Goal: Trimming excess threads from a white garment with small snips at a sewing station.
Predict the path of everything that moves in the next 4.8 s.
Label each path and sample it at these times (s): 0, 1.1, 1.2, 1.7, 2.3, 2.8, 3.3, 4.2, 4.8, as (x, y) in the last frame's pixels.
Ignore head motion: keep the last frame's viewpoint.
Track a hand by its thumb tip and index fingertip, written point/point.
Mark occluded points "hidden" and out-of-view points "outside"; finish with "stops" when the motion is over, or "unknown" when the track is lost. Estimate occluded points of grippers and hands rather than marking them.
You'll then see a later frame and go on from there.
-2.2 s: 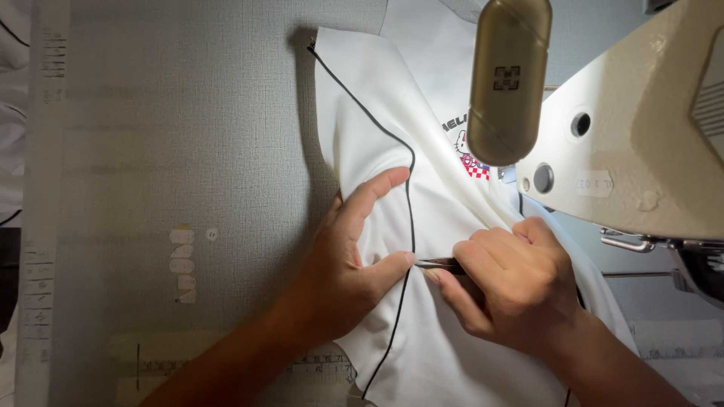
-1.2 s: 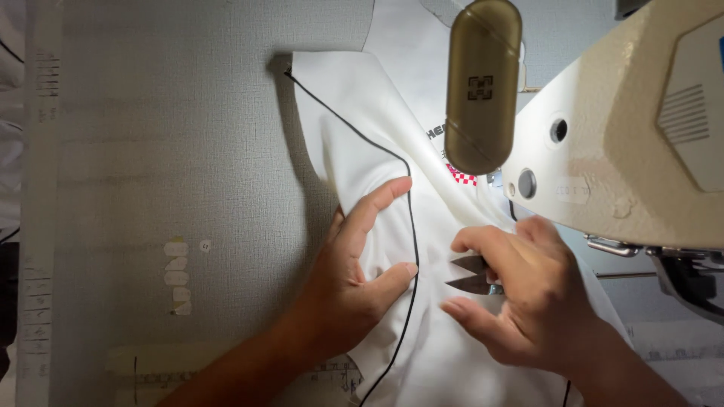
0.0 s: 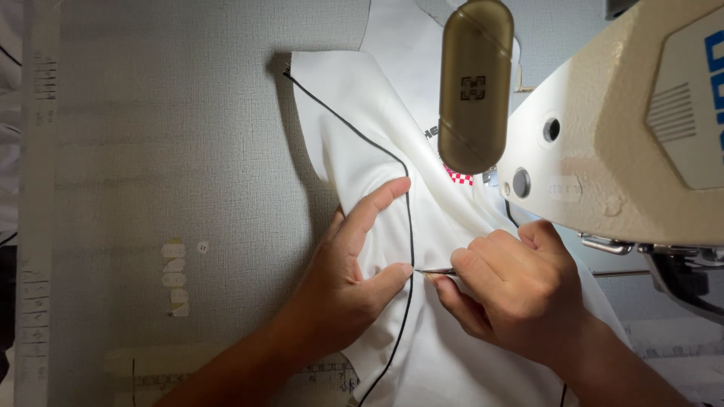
right hand: (437, 271)/(477, 284) (435, 273)/(468, 277) (434, 276)/(464, 279) (440, 270)/(465, 272) (440, 268)/(471, 279) (441, 271)/(474, 280) (435, 271)/(466, 279) (439, 269)/(473, 280) (434, 272)/(463, 279)

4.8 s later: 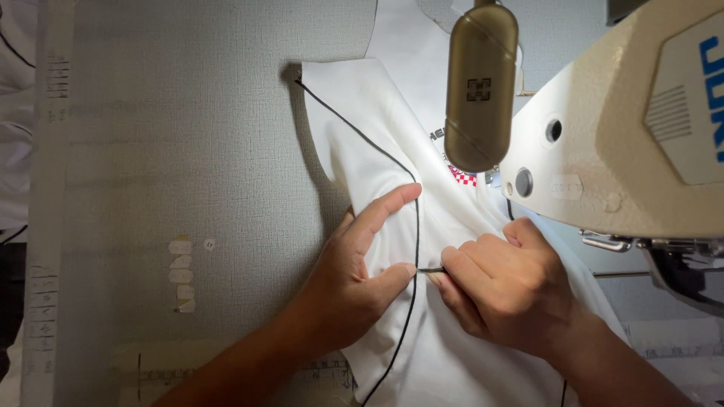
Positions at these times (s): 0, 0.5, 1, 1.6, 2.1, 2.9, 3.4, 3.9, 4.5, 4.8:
white garment with black piping and Hello Kitty print: (441, 226) (416, 222) (404, 218) (410, 217) (417, 216) stops
small black thread snips: (439, 270) (433, 250) (425, 269) (455, 287) (413, 251) (437, 236) (436, 236) (434, 238) stops
left hand: (401, 268)/(414, 191) (392, 256)/(400, 201) (373, 239)/(374, 218) (365, 211)/(377, 185) (378, 223)/(379, 210) (381, 238)/(394, 207) (379, 241)/(397, 210) (379, 242)/(401, 204) stops
right hand: (438, 272)/(466, 279) (403, 252)/(447, 259) (416, 264)/(403, 240) (450, 267)/(424, 237) (395, 259)/(416, 241) (415, 240)/(451, 241) (417, 239)/(453, 241) (414, 240)/(453, 244) (413, 240)/(445, 240) (411, 240)/(441, 234)

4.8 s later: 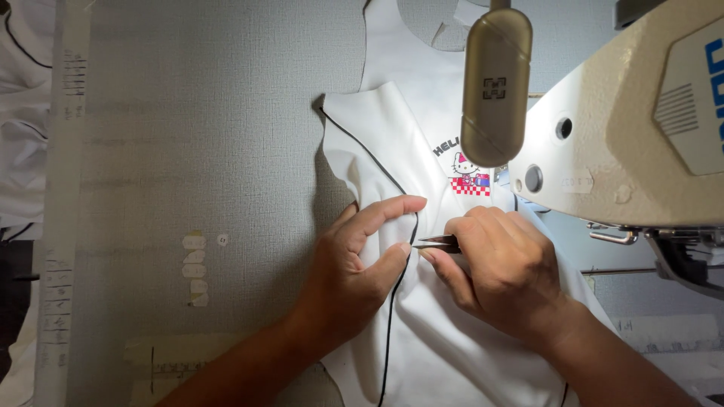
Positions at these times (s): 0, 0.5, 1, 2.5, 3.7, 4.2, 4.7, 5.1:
small black thread snips: (447, 243) (451, 244) (452, 248) (449, 250) (445, 251) (447, 249) (444, 251) (460, 251)
left hand: (398, 249)/(421, 207) (400, 249)/(420, 204) (398, 252)/(423, 204) (403, 251)/(419, 190) stops
right hand: (429, 248)/(458, 242) (435, 248)/(463, 244) (434, 252)/(464, 250) (438, 256)/(473, 262) (432, 255)/(469, 263) (434, 253)/(470, 263) (433, 256)/(468, 264) (442, 257)/(470, 255)

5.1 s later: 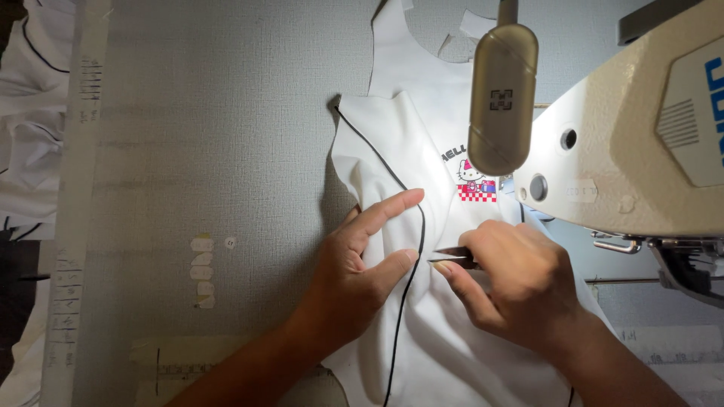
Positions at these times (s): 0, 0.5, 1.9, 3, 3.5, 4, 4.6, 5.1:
small black thread snips: (460, 257) (474, 265) (481, 265) (468, 252) (462, 254) (460, 254) (455, 264) (453, 251)
left hand: (407, 255)/(423, 195) (407, 249)/(429, 181) (428, 257)/(425, 221) (419, 253)/(422, 220) (417, 255)/(420, 222) (414, 256)/(423, 223) (416, 244)/(423, 236) (410, 255)/(420, 236)
right hand: (443, 262)/(471, 261) (440, 257)/(461, 273) (455, 255)/(476, 274) (450, 249)/(474, 245) (451, 250)/(472, 246) (448, 254)/(465, 245) (443, 268)/(461, 261) (441, 253)/(466, 254)

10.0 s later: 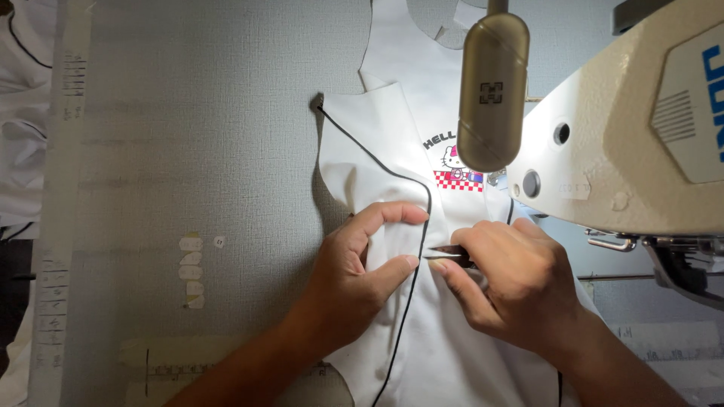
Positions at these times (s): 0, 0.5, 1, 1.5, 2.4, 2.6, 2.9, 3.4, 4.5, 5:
small black thread snips: (456, 254) (458, 251) (460, 261) (456, 263) (455, 263) (455, 265) (454, 263) (470, 267) (461, 254) (456, 260)
left hand: (408, 260)/(422, 225) (407, 263)/(418, 213) (407, 264)/(419, 214) (407, 265)/(421, 215) (406, 265)/(421, 217) (405, 266)/(422, 216) (404, 267)/(422, 217) (410, 264)/(418, 220) (406, 263)/(413, 215) (404, 259)/(408, 205)
right hand: (439, 260)/(458, 255) (443, 252)/(461, 252) (443, 265)/(466, 259) (443, 265)/(468, 262) (441, 266)/(464, 264) (441, 267)/(467, 264) (436, 267)/(458, 261) (449, 265)/(454, 270) (444, 254)/(463, 250) (437, 265)/(458, 256)

